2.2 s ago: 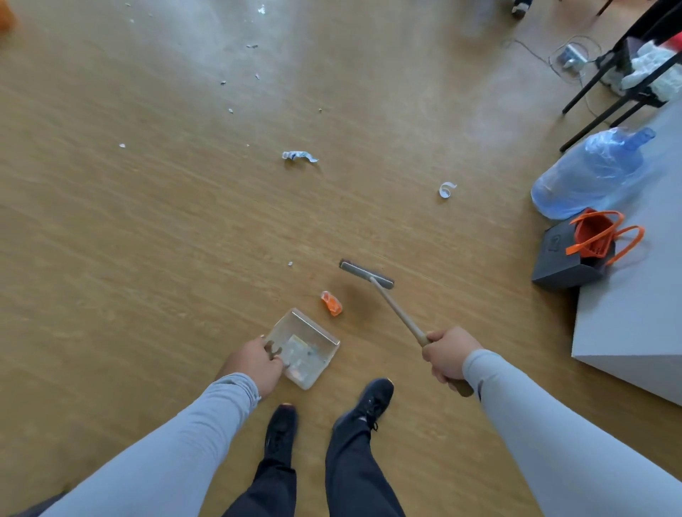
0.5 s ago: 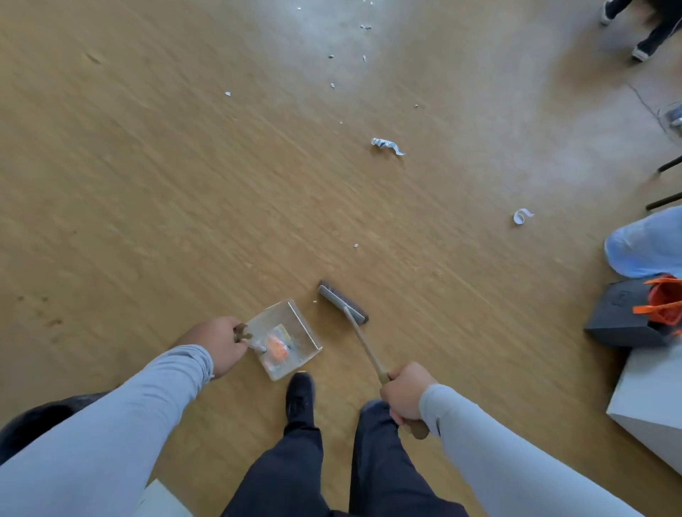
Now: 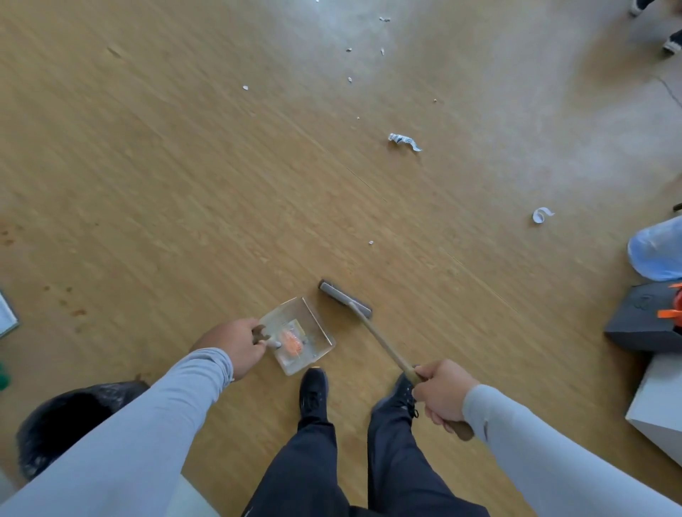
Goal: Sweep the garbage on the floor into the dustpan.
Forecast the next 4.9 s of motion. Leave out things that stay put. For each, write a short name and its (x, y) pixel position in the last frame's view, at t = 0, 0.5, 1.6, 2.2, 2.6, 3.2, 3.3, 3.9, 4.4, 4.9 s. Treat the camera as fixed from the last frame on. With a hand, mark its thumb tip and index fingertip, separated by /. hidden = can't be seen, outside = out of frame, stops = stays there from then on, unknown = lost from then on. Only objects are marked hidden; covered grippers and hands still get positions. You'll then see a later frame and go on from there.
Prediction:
long-handled broom: (382, 340) (444, 305) (465, 234) (446, 237) (517, 225) (679, 231) outside outside outside outside
clear long-handled dustpan: (295, 336) (334, 309) (389, 204) (378, 201) (436, 162) (593, 148) (610, 144) (625, 97) (635, 91) (650, 111)
orange wrapper: (291, 342) (332, 318) (391, 204) (375, 203) (431, 168) (577, 159) (594, 154) (613, 107) (629, 94) (657, 105)
white plastic cap with curled strip: (541, 215) (541, 215) (541, 215) (541, 215) (541, 215) (541, 215) (541, 215) (541, 215) (541, 215) outside
left hand: (262, 338)/(261, 332) (293, 298)/(290, 293) (364, 199)/(359, 198) (361, 190)/(357, 189) (406, 147)/(408, 146) (559, 105)/(571, 100) (575, 102)/(585, 98) (601, 67)/(598, 69) (618, 65)/(612, 68) (633, 71)/(624, 74)
right hand: (425, 397)/(412, 382) (508, 368)/(493, 351) (521, 264)/(504, 261) (499, 279)/(489, 274) (531, 276)/(529, 276) (681, 281)/outside outside outside outside outside

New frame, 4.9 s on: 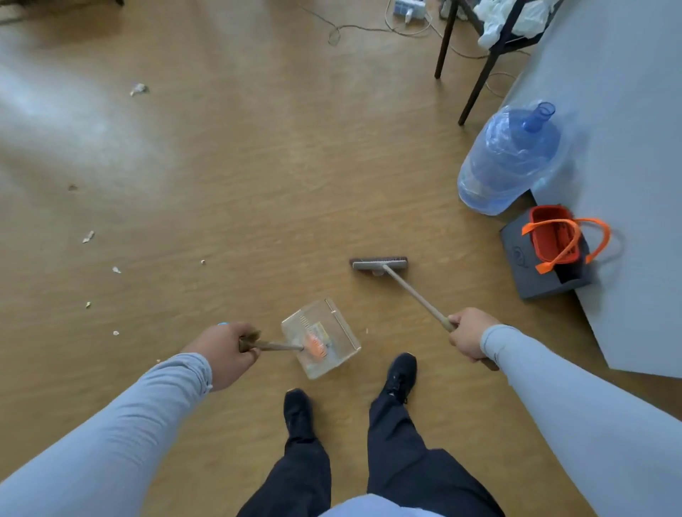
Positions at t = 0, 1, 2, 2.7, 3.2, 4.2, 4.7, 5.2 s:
long-handled broom: (417, 296) (338, 375) (326, 383) (331, 328) (331, 197) (165, 4) outside outside
clear long-handled dustpan: (320, 338) (280, 342) (275, 347) (221, 326) (215, 201) (74, 43) outside outside
orange wrapper: (315, 346) (272, 347) (264, 349) (216, 340) (213, 213) (79, 53) outside outside
white plastic cap with curled strip: (378, 271) (331, 346) (277, 362) (239, 341) (236, 207) (93, 41) outside outside
left hand: (255, 347)/(257, 335) (252, 333)/(258, 322) (251, 339)/(254, 328) (153, 304)/(161, 299) (150, 199)/(152, 194) (13, 54)/(14, 64) outside outside
right hand: (458, 334)/(446, 321) (334, 431)/(329, 424) (367, 448)/(374, 431) (361, 375)/(359, 385) (356, 229)/(357, 232) (191, 10)/(195, 12) outside outside

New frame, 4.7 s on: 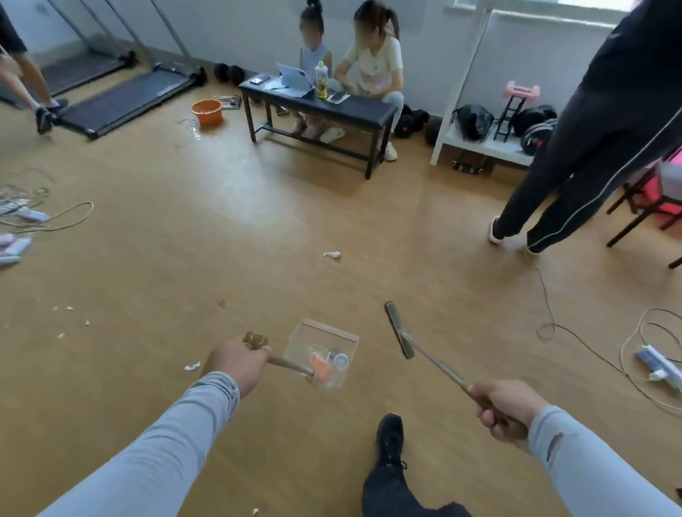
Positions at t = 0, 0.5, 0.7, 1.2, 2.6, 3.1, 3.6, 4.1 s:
long-handled broom: (435, 361) (426, 250) (409, 227) (374, 189) (359, 207) (428, 209) (536, 268) (509, 229)
clear long-handled dustpan: (321, 354) (336, 251) (329, 230) (308, 205) (313, 214) (350, 199) (427, 198) (461, 196)
orange wrapper: (320, 367) (337, 259) (330, 238) (308, 210) (314, 220) (348, 204) (424, 203) (457, 200)
white plastic cap with curled strip: (340, 361) (351, 253) (343, 233) (319, 207) hidden (358, 206) (433, 207) (466, 205)
crumpled white paper wad: (332, 255) (332, 255) (332, 255) (332, 255) hidden (353, 201) (430, 201) (463, 199)
left hand: (266, 347)/(261, 357) (291, 251)/(288, 260) (289, 232)/(288, 239) (291, 209)/(290, 212) (300, 217)/(300, 221) (326, 201)/(325, 203) (386, 188)/(382, 188) (422, 175)/(414, 178)
right hand: (473, 396)/(478, 406) (453, 267)/(458, 270) (433, 241)/(437, 240) (392, 196)/(392, 198) (395, 201)/(389, 204) (453, 221)/(453, 222) (537, 275)/(532, 276) (494, 235)/(490, 241)

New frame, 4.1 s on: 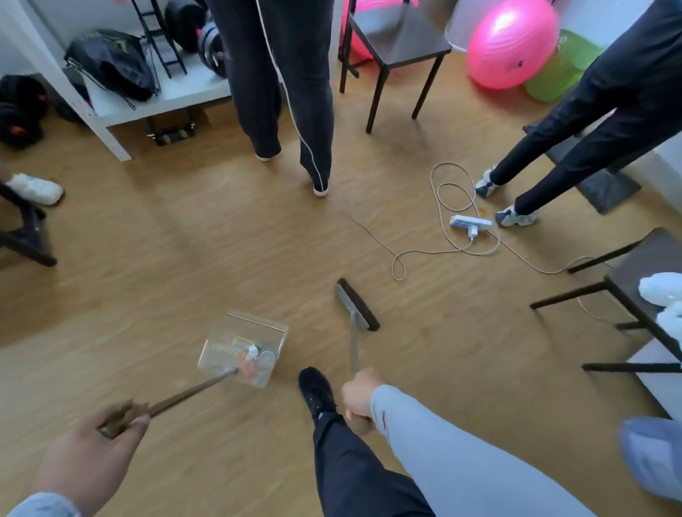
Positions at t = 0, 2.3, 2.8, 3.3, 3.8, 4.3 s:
long-handled broom: (354, 343) (142, 319) (168, 213) (83, 337) (94, 407) outside
clear long-handled dustpan: (244, 349) hidden outside outside outside outside
orange wrapper: (246, 365) hidden outside outside outside outside
white plastic cap with curled strip: (266, 358) hidden (11, 375) outside outside outside
crumpled white paper wad: (253, 352) hidden (127, 386) (96, 449) outside outside
right hand: (353, 388)/(350, 388) (151, 377)/(160, 378) (187, 240)/(183, 244) (124, 377)/(129, 354) (158, 432)/(162, 392) outside

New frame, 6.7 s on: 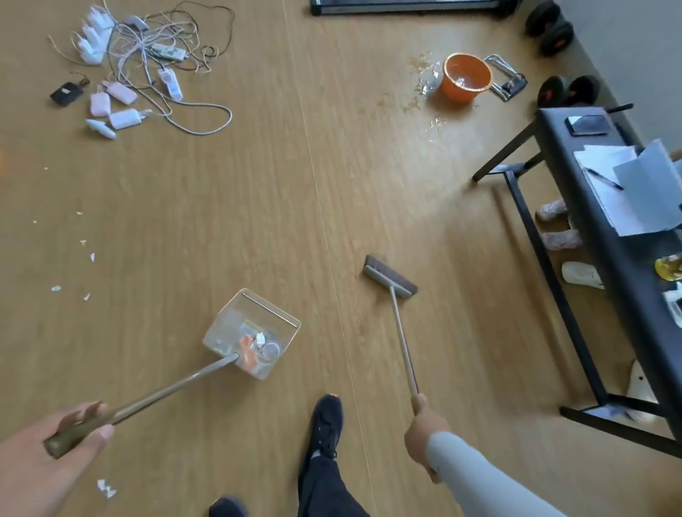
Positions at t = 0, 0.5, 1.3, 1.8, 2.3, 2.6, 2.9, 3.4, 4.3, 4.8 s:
long-handled broom: (404, 341) (426, 513) (277, 515) outside outside outside outside outside outside outside
clear long-handled dustpan: (253, 334) (174, 485) outside outside outside outside outside outside outside outside
orange wrapper: (247, 352) (163, 510) outside outside outside outside outside outside outside outside
white plastic cap with curled strip: (270, 351) (189, 513) outside outside outside outside outside outside outside outside
crumpled white paper wad: (260, 340) (182, 492) outside outside outside outside outside outside outside outside
left hand: (112, 430)/(105, 414) outside outside outside outside outside outside outside outside outside
right hand: (426, 402)/(433, 383) outside outside outside unknown

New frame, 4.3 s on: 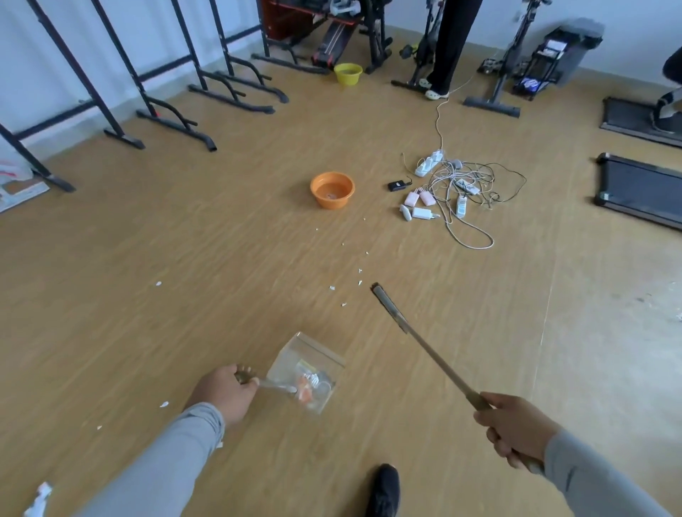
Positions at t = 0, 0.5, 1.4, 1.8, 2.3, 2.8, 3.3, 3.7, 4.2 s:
long-handled broom: (435, 357) (442, 264) (407, 157) (404, 178) (413, 175) (418, 208) (427, 247) (426, 217) (404, 239)
clear long-handled dustpan: (306, 372) (354, 291) (363, 209) (365, 216) (372, 231) (377, 236) (378, 266) stops
orange wrapper: (305, 389) (354, 303) (368, 215) (371, 221) (378, 236) (382, 242) (380, 274) stops
white plastic cap with curled strip: (322, 390) (370, 302) (376, 212) (378, 218) (386, 232) (390, 237) (390, 269) stops
crumpled white paper wad: (314, 379) (361, 295) (369, 210) (371, 217) (378, 231) (382, 237) (383, 268) stops
left hand: (256, 378)/(250, 377) (306, 296)/(296, 299) (341, 227)/(336, 228) (351, 239)/(346, 240) (360, 252)/(353, 256) (367, 255)/(360, 260) (372, 273)/(367, 277) stops
right hand: (484, 422)/(476, 402) (479, 290)/(470, 296) (427, 164)/(427, 168) (432, 184)/(429, 190) (449, 175)/(440, 176) (460, 200)/(455, 209) (472, 230)/(464, 237) (474, 203)/(464, 207) (445, 229)/(440, 238)

